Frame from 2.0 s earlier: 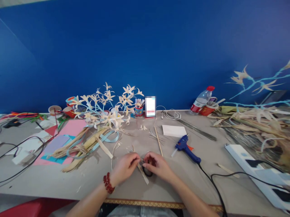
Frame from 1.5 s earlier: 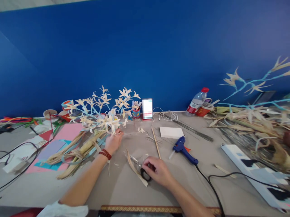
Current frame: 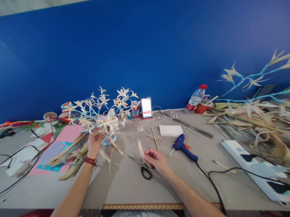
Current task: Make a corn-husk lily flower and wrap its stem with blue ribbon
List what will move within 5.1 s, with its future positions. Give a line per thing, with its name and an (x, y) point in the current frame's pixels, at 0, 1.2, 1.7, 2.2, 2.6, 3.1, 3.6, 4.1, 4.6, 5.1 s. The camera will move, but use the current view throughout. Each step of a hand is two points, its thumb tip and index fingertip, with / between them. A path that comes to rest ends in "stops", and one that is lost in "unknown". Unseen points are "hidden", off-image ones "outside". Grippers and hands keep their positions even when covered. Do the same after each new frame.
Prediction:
black-handled scissors: (142, 166) (142, 166) (142, 166) (144, 165) (149, 163) (146, 170) (147, 170) (149, 171) stops
pale corn husk petal piece: (141, 149) (124, 150) (134, 150) (134, 150) (132, 147) (133, 148) (135, 149) (135, 147) (140, 151) (140, 154)
left hand: (105, 132)/(103, 130) (119, 164)/(124, 158) (130, 155)/(130, 147) (135, 154)/(135, 155) (134, 149)/(134, 151) (136, 149)/(136, 151) (138, 152)/(139, 155) (139, 153)/(142, 155) (142, 157)/(143, 164) (141, 159)/(141, 166)
right hand: (143, 155)/(146, 158) (126, 147)/(124, 138) (136, 158)/(138, 161) (148, 173)/(149, 166) (154, 168)/(156, 168) (145, 181)/(149, 180) (146, 178)/(151, 181) (148, 179)/(154, 183) (152, 185)/(156, 184) (150, 184)/(155, 185)

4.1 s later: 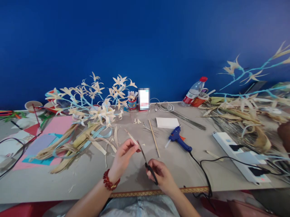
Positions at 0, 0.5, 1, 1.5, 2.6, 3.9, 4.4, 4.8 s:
black-handled scissors: (146, 163) (148, 165) (147, 165) (147, 165) (154, 145) (144, 162) stops
pale corn husk petal piece: (133, 140) (138, 143) (139, 146) (139, 148) (139, 151) (135, 145) stops
left hand: (138, 145)/(140, 148) (140, 149)/(141, 156) (139, 152)/(139, 158) (139, 153)/(137, 159) (137, 151)/(139, 151) (136, 147)/(137, 148) (136, 147)/(136, 149) (136, 149)/(136, 151)
right hand: (146, 171)/(151, 173) (151, 176)/(153, 174) (149, 175)/(152, 175) (148, 177)/(154, 176) (143, 154)/(147, 149) (144, 173)/(148, 170) (144, 174)/(149, 171) (145, 174)/(151, 173)

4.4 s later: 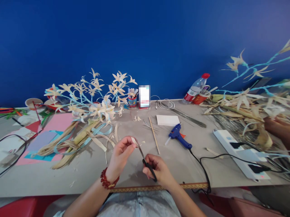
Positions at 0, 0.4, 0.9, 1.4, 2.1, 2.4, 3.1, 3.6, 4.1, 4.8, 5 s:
black-handled scissors: (144, 159) (145, 160) (145, 160) (145, 160) (156, 144) (154, 142) (154, 145) (146, 160) stops
pale corn husk petal piece: (134, 142) (134, 143) (137, 145) (137, 145) (142, 153) (141, 154) (137, 148) (136, 145) stops
left hand: (136, 144)/(136, 146) (136, 145)/(136, 148) (138, 149)/(137, 152) (138, 148)/(135, 153) (141, 157)/(139, 160) (140, 157)/(139, 159) (139, 149)/(138, 152) (138, 147)/(138, 150) (138, 148)/(136, 150) stops
right hand: (143, 170)/(149, 167) (144, 170)/(150, 169) (146, 172)/(150, 169) (145, 172)/(151, 169) (146, 156)/(147, 150) (143, 154)/(146, 146) (143, 156)/(147, 151) (145, 173)/(152, 168) (145, 173)/(152, 170) stops

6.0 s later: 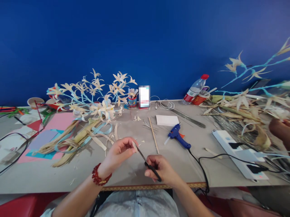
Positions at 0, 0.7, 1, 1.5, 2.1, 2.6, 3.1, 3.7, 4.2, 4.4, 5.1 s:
black-handled scissors: (146, 162) (146, 161) (147, 153) (141, 155) stops
pale corn husk petal piece: (135, 146) (134, 148) (131, 146) (132, 142) (135, 138) (135, 139) (136, 140) (136, 141) (137, 141) (133, 140) (132, 141)
left hand: (137, 149)/(134, 151) (136, 150)/(134, 153) (133, 148)/(132, 151) (132, 142)/(133, 144) (133, 140)/(137, 137) (134, 140)/(135, 143) (135, 140)/(138, 144) (134, 140)/(135, 145) (134, 140)/(136, 145) (131, 139)/(132, 144) (131, 139)/(133, 143)
right hand: (145, 174)/(153, 170) (144, 172)/(153, 170) (144, 162)/(151, 159) (142, 162)/(143, 153) (139, 136)/(139, 142) (139, 141)/(137, 143) (138, 141)/(137, 143) (138, 141)/(138, 143) (138, 142)/(138, 143) (143, 139)/(142, 139) (143, 139)/(142, 141)

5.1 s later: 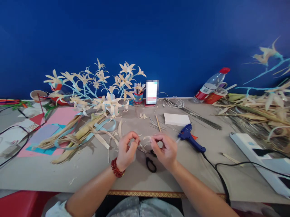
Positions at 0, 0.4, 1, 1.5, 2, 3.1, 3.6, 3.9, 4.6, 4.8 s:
left hand: (137, 139)/(139, 143) (140, 140)/(142, 143) (142, 141)/(144, 143) (141, 142)/(143, 144) (140, 141)/(142, 144) (139, 140)/(141, 144) (141, 141)/(142, 145) (140, 140)/(141, 144) (138, 140)/(140, 143) (137, 139)/(142, 137)
right hand: (152, 139)/(151, 141) (149, 140)/(148, 143) (145, 141)/(144, 140) (147, 140)/(146, 137) (149, 138)/(148, 137) (148, 141)/(147, 139) (144, 143)/(144, 142) (149, 137)/(149, 138) (153, 135)/(153, 136) (148, 136)/(146, 139)

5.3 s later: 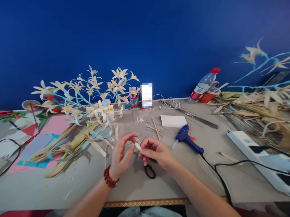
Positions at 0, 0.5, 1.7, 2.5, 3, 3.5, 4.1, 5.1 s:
black-handled scissors: (147, 164) (147, 164) (147, 164) (147, 164) (146, 163) (147, 163) (166, 156) (156, 159)
pale corn husk petal piece: (138, 146) (136, 145) (142, 120) stops
left hand: (133, 146)/(135, 137) (137, 147)/(136, 148) (146, 157)/(146, 161) (160, 209)/(156, 201) (136, 156)/(142, 153) (138, 158)/(141, 158) (166, 196)/(168, 159) (144, 176)/(147, 152)
right hand: (142, 151)/(143, 150) (140, 153)/(141, 152) (148, 124)/(146, 125) (164, 144)/(160, 144) (152, 167)/(150, 158) (154, 167)/(153, 163) (169, 160)/(172, 163) (159, 165)/(162, 167)

